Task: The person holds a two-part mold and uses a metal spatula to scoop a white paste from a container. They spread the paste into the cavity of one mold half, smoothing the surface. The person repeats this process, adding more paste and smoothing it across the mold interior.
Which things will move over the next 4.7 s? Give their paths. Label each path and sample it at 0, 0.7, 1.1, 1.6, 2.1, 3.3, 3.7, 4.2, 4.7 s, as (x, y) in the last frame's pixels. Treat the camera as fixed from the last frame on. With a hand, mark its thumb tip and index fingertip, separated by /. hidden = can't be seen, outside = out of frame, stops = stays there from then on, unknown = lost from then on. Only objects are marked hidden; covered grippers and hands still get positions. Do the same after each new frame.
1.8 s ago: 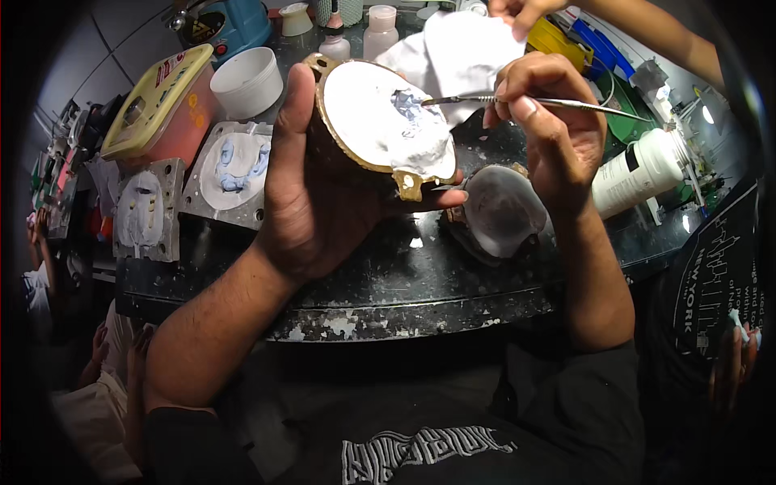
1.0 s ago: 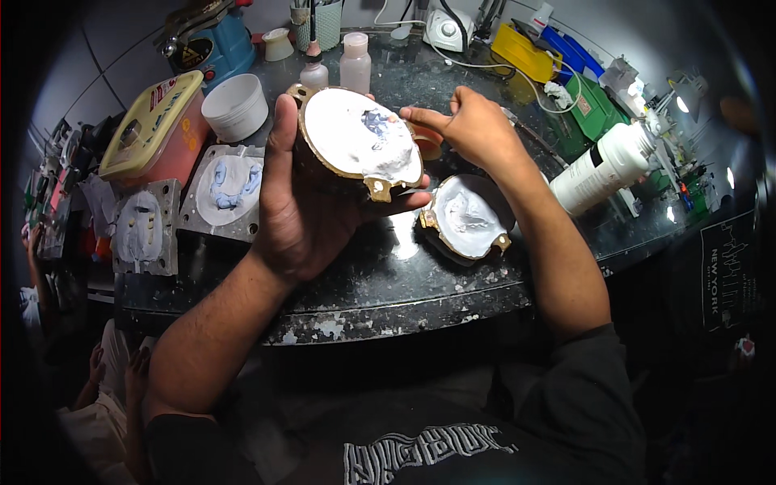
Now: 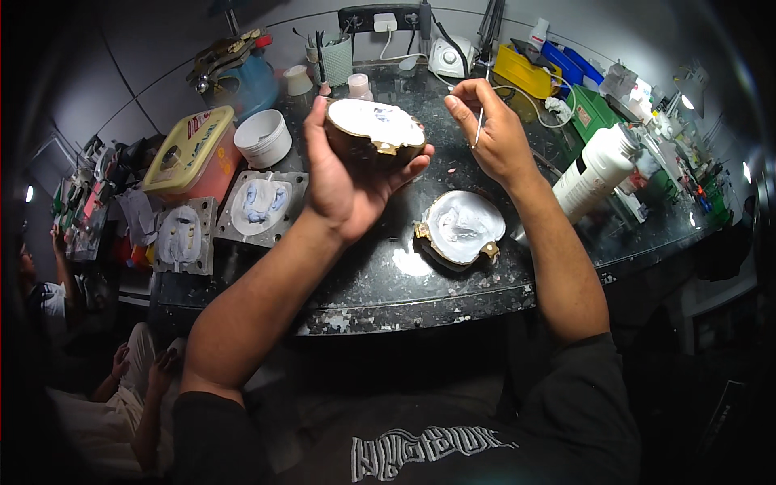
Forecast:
brass flask half with plaster mold and teeth: (375, 129) (404, 136) (416, 135) (406, 137) (395, 138) (368, 117) (349, 105) (375, 123) (390, 135)
thin metal spatula: (478, 125) (459, 89) (457, 105) (454, 123) (452, 141) (452, 141) (452, 141) hidden hidden
small white bottle cap: (530, 196) (530, 196) (530, 196) (530, 196) (530, 196) (528, 195) (510, 173) (507, 184) (507, 184)
left hand: (311, 97)/(404, 116) (345, 114)/(429, 120) (351, 110)/(430, 102) (354, 120)/(416, 119) (339, 106)/(426, 115) (305, 93)/(393, 94) (279, 91)/(375, 84) (303, 101)/(402, 93) (332, 111)/(414, 97)
right hand: (450, 104)/(457, 99) (485, 79)/(491, 83) (246, 92)/(274, 84) (303, 145)/(321, 126) (588, 10)/(589, 7) (536, 210)/(526, 181) (518, 185)/(505, 162) (482, 147)/(491, 132) (264, 138)/(272, 109)

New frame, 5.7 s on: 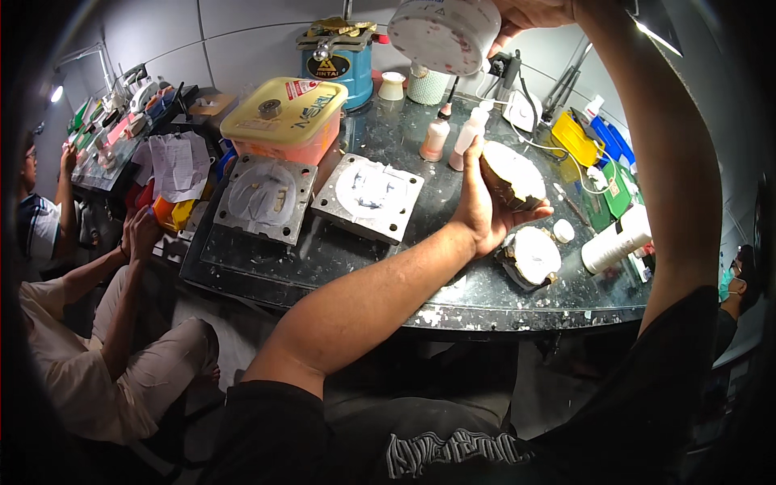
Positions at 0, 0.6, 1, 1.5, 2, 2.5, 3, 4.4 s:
brass flask half with plaster mold and teeth: (512, 177) (543, 229) (565, 267) (563, 260) (561, 259) (525, 160) (496, 188) (458, 161)
white plastic tub: (444, 33) (538, 132) (509, 162) (505, 167) (504, 167) (514, 168) (525, 169) (525, 169)
left hand: (469, 136)/(533, 165) (514, 181)/(568, 220) (554, 207)/(599, 261) (551, 201)/(598, 255) (548, 200)/(597, 253) (481, 107)/(555, 148) (464, 143)/(521, 158) (396, 113)/(480, 124)
right hand: outside/(433, 15) (547, 142)/(531, 98) (529, 182)/(510, 126) (521, 190)/(500, 125) (519, 190)/(499, 121) (568, 184)/(573, 188) (515, 182)/(523, 176) (541, 196)/(538, 183)

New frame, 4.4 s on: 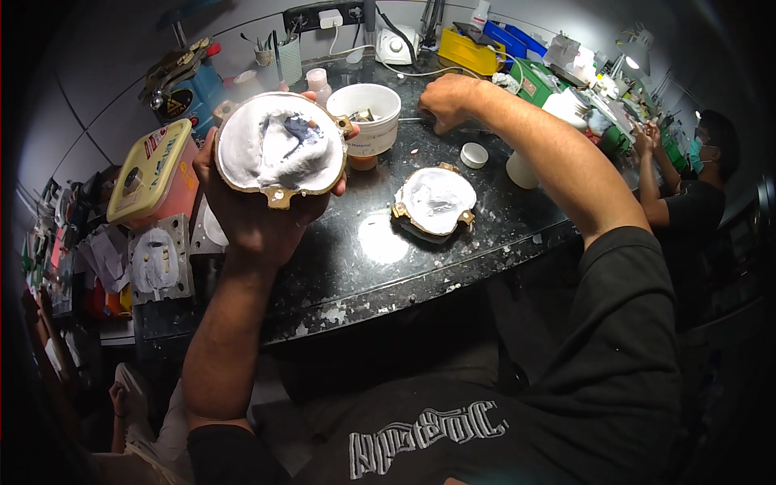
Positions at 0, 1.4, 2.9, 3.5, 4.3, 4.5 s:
brass flask half with plaster mold and teeth: (281, 147) (369, 224) (352, 212) (347, 207) stops
thin metal spatula: (418, 119) (511, 169) (488, 224) (484, 224) (486, 222) (528, 197)
left hand: (196, 139)/(292, 94) (288, 173)/(388, 173) (253, 207)/(371, 134) (250, 194)/(368, 134) (272, 188)/(376, 134) (262, 183)/(371, 132)
right hand: (442, 126)/(435, 114) (502, 169)/(498, 159) (512, 227)/(493, 218) (501, 228)/(484, 219) (499, 227)/(483, 217) (544, 201)/(524, 189)

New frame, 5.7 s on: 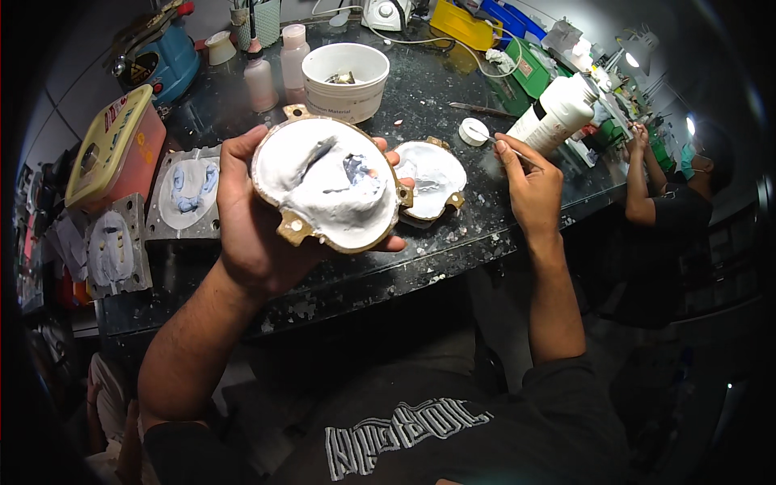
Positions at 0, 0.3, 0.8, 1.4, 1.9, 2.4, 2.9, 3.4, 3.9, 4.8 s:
brass flask half with plaster mold and teeth: (325, 182) (336, 178) (325, 172) (333, 179) (331, 178) (329, 178) (330, 179) (327, 181) (322, 171) (325, 158)
thin metal spatula: (504, 147) (504, 149) (514, 153) (469, 202) (469, 206) (469, 204) (470, 204) (470, 205) (523, 162) (502, 144)
left hand: (260, 125)/(371, 130) (269, 114)/(382, 135) (251, 114)/(352, 119) (256, 109)/(356, 119) (260, 108)/(360, 120) (267, 113)/(356, 119) (265, 111)/(356, 113) (254, 114)/(360, 118) (271, 123)/(363, 126) (251, 121)/(354, 112)
right hand: (499, 148)/(498, 141) (503, 149)/(502, 140) (514, 146)/(501, 141) (484, 205)/(467, 194) (476, 206)/(459, 198) (476, 206)/(460, 197) (481, 206)/(461, 196) (491, 205)/(471, 195) (539, 163)/(529, 153) (500, 144)/(496, 136)

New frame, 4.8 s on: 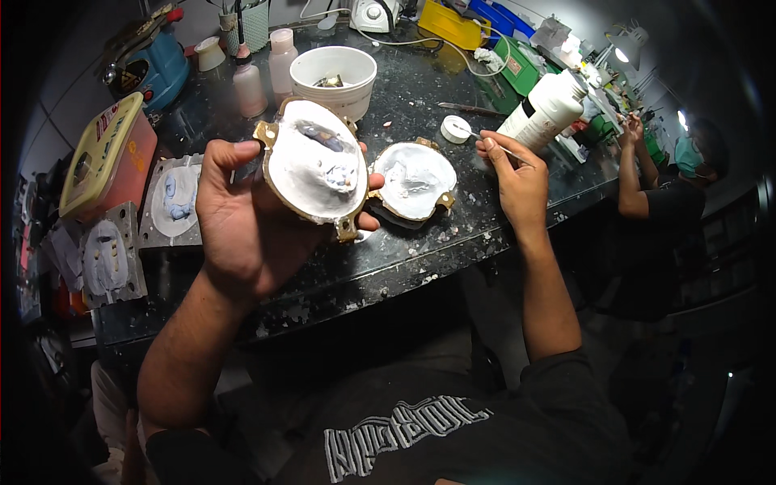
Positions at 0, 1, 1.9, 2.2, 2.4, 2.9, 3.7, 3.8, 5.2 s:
brass flask half with plaster mold and teeth: (314, 162) (327, 187) (328, 193) (317, 177) (299, 172) (300, 182) (307, 178) (304, 185) (334, 196)
thin metal spatula: (492, 143) (474, 195) (505, 197) (527, 128) (495, 142) (502, 162) (500, 167) (505, 164) (455, 195)
left hand: (239, 128)/(342, 116) (274, 130)/(365, 148) (267, 130)/(360, 159) (237, 119)/(366, 144) (226, 123)/(357, 140) (213, 125)/(345, 128) (267, 102)/(343, 134) (270, 109)/(342, 137) (297, 137)/(363, 153)
right hand: (490, 142)/(485, 135) (471, 205)/(464, 183) (472, 195)/(471, 180) (519, 129)/(513, 121) (489, 144)/(488, 135) (503, 165)/(499, 157) (502, 163)/(491, 160) (511, 162)/(496, 158) (459, 194)/(443, 185)

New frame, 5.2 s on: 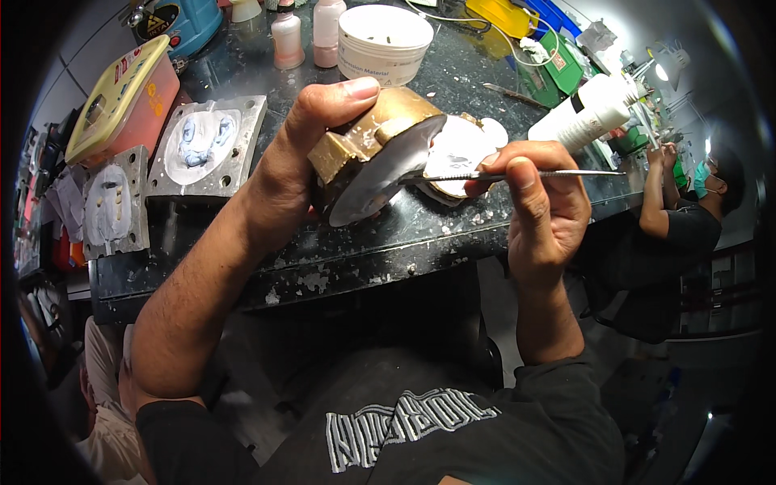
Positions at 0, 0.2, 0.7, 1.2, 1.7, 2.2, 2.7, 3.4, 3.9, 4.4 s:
brass flask half with plaster mold and teeth: (378, 155) (379, 156) (379, 156) (381, 159) (375, 152) (298, 107) (315, 109) (364, 142) (373, 148) (371, 146)
thin metal spatula: (512, 175) (510, 177) (512, 177) (505, 182) (531, 180) (547, 150) (540, 161) (517, 198) (505, 192) (506, 187)
left hand: (353, 81)/(411, 116) (355, 71)/(421, 127) (347, 67)/(416, 121) (351, 72)/(414, 122) (350, 75)/(410, 115) (156, 89)/(282, 32) (196, 55)/(347, 37) (315, 55)/(397, 94) (331, 65)/(406, 110) (335, 61)/(407, 108)
right hand: (516, 173)/(500, 162) (518, 175)/(499, 164) (517, 174)/(502, 160) (512, 179)/(491, 166) (542, 176)/(526, 164) (545, 145)/(534, 139) (534, 155)/(527, 145) (521, 212)/(511, 188) (499, 204)/(485, 182) (503, 197)/(488, 176)

